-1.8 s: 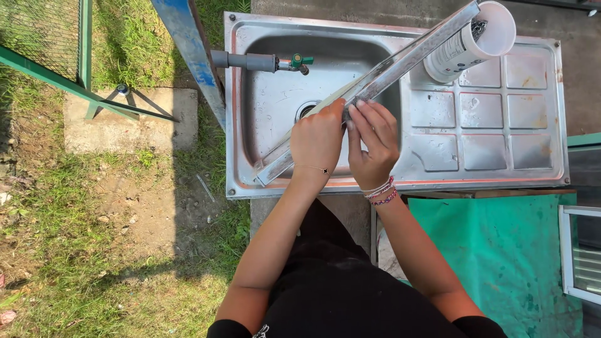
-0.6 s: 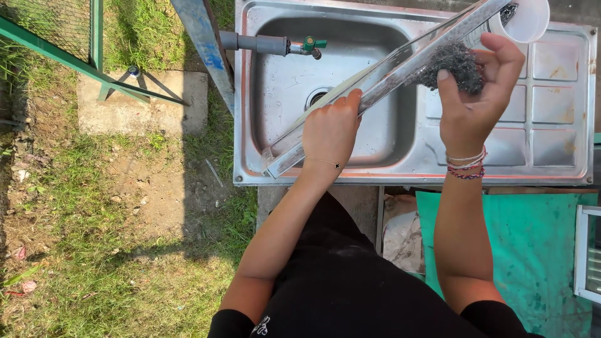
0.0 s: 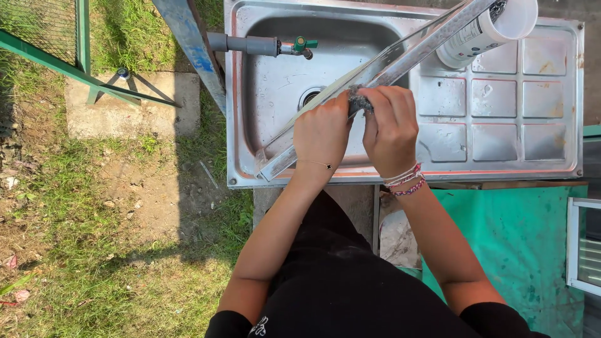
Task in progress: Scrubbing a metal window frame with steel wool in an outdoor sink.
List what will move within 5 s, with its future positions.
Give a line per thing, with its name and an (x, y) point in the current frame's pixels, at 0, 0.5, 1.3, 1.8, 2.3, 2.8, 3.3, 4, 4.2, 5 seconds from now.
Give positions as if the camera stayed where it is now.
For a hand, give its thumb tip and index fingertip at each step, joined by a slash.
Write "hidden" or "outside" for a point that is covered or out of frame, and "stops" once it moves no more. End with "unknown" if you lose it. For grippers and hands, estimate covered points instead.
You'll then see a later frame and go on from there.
metal window frame with glass pane: (374, 80) (374, 72) (385, 67) (381, 66) (377, 68) (379, 68) (369, 66) (378, 60) (376, 65) (380, 61)
gray steel wool scrubber: (360, 100) (333, 113) (366, 84) (347, 90) (294, 131) (271, 156) (298, 131) (273, 140) (303, 128) (319, 114)
left hand: (345, 114)/(340, 100) (315, 143)/(302, 124) (306, 146)/(298, 124) (304, 143)/(295, 121) (305, 141)/(296, 113) (302, 139)/(299, 110) (304, 137)/(297, 107) (304, 131)/(296, 109) (307, 132)/(296, 106) (311, 127)/(301, 100)
right hand: (373, 101)/(368, 88) (348, 119)/(340, 102) (368, 97)/(359, 87) (347, 104)/(338, 93) (305, 136)/(292, 125) (296, 149)/(279, 143) (305, 134)/(291, 132) (293, 142)/(278, 138) (311, 131)/(297, 128) (329, 109)/(312, 110)

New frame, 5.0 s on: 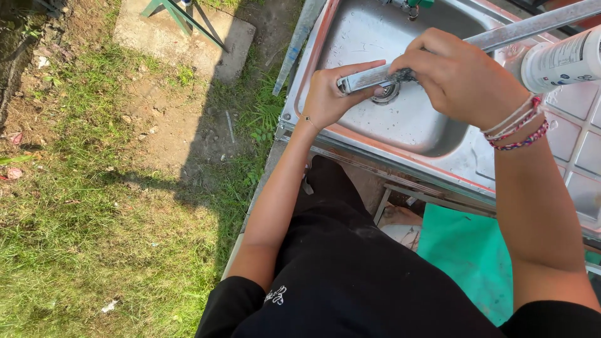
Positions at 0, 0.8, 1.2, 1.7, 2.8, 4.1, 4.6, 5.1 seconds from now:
metal window frame with glass pane: (479, 44) (478, 45) (465, 44) (462, 55) (456, 64) (458, 64) (452, 69) (463, 64)
gray steel wool scrubber: (404, 73) (371, 72) (348, 71) (347, 81) (370, 109) (372, 117) (357, 118) (364, 118)
left hand: (381, 94)/(382, 63) (374, 92)/(375, 62) (369, 81)/(369, 54) (367, 88)/(366, 71) (362, 109)/(375, 77) (371, 116)/(379, 88) (358, 119)/(373, 91) (360, 123)/(378, 91)
right hand: (415, 72)/(399, 66) (381, 82)/(371, 76) (365, 75)/(356, 66) (361, 89)/(351, 73) (364, 106)/(371, 91) (373, 120)/(403, 83) (363, 119)/(384, 78) (370, 120)/(402, 71)

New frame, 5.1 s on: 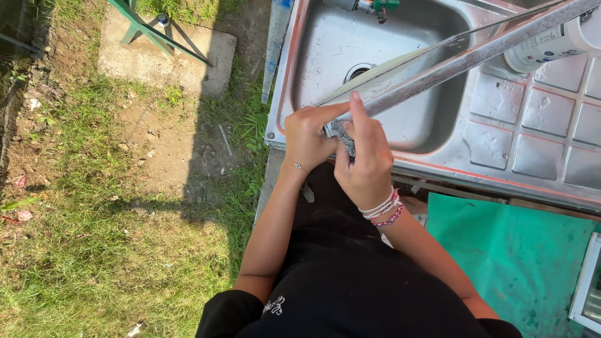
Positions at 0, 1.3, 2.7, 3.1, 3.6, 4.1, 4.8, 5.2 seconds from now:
metal window frame with glass pane: (441, 62) (429, 64) (420, 74) (411, 79) (416, 75) (414, 78) (421, 75) (425, 71)
gray steel wool scrubber: (344, 137) (469, 81) (406, 105) (455, 82) (446, 87) (470, 77) (426, 100) (483, 67)
left hand: (344, 134)/(357, 101) (360, 117)/(371, 91) (362, 119)/(372, 92) (362, 119)/(371, 92) (360, 123)/(371, 95) (355, 124)/(367, 95) stops
right hand: (351, 134)/(374, 89) (460, 80)/(470, 66) (410, 106)/(405, 93) (453, 91)/(446, 78) (430, 99)/(425, 78) (456, 81)/(447, 73) (405, 99)/(414, 85) (464, 67)/(479, 50)

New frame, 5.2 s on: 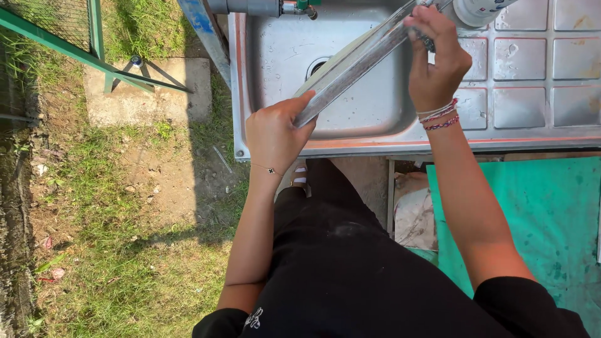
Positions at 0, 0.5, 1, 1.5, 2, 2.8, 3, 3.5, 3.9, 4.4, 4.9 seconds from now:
metal window frame with glass pane: (366, 52) (370, 55) (361, 49) (352, 32) outside outside outside outside outside outside outside
gray steel wool scrubber: (424, 33) (410, 43) (412, 21) (319, 59) outside outside outside outside outside outside outside
left hand: (313, 117)/(313, 90) (311, 113)/(309, 87) (310, 106)/(307, 78) (290, 83)/(287, 55) (302, 59)/(281, 36) outside outside outside outside outside outside
right hand: (406, 37)/(414, 17) (391, 41)/(401, 15) (403, 20)/(407, 7) (306, 72)/(295, 61) outside outside outside outside outside outside outside

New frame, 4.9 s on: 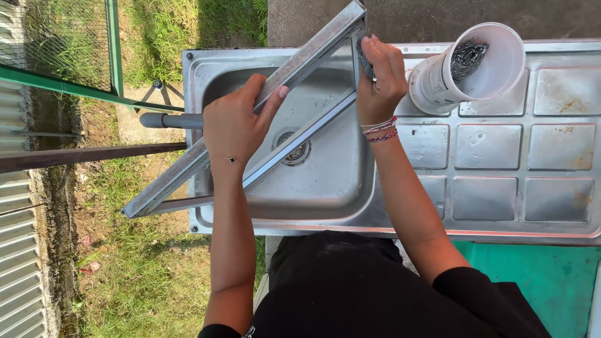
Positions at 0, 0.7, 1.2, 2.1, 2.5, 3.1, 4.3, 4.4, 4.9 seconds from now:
metal window frame with glass pane: (268, 122) (266, 127) (267, 125) (265, 127) (265, 129) (265, 131) (262, 139) (262, 143) (254, 146)
gray steel wool scrubber: (367, 56) (360, 50) (361, 62) (367, 47) (366, 49) (363, 79) (444, 43) (387, 50) (371, 39)
left hand: (285, 90)/(260, 100) (287, 91)/(259, 102) (287, 91)/(258, 103) (289, 91)/(261, 103) (288, 93)/(260, 106) (293, 97)/(263, 109) (214, 137)/(220, 136) (215, 137)/(222, 134) (204, 145)/(213, 138)
right hand: (363, 61)/(364, 44) (359, 61)/(365, 46) (362, 67)/(367, 51) (374, 46)/(377, 26) (371, 51)/(370, 31) (357, 83)/(370, 76) (440, 56)/(449, 39) (386, 54)/(396, 36) (369, 39)/(375, 26)

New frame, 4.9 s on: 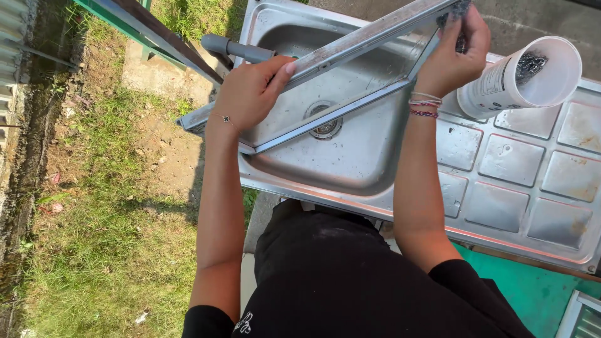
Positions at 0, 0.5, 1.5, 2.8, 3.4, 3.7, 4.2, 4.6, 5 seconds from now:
metal window frame with glass pane: (331, 83) (328, 86) (288, 128) (288, 114) (290, 114) (286, 118) (291, 115) stops
gray steel wool scrubber: (454, 21) (305, 91) (202, 158) (211, 154) (202, 145) (210, 147) (206, 153) (210, 155) (221, 163)
left hand: (288, 64)/(290, 67) (268, 79)/(271, 75) (211, 86)/(256, 90) (241, 92)/(261, 81) (240, 87)/(265, 71) (239, 91)/(262, 80) (245, 84)/(265, 82) (245, 84)/(265, 73) (248, 87)/(264, 79)
right hand: (451, 20)/(462, 9) (307, 94)/(309, 88) (210, 152)/(206, 150) (210, 157)/(198, 156) (202, 148)/(193, 149) (207, 144)/(201, 145) (205, 142)/(197, 141) (202, 147)/(199, 142) (209, 146)/(216, 140)

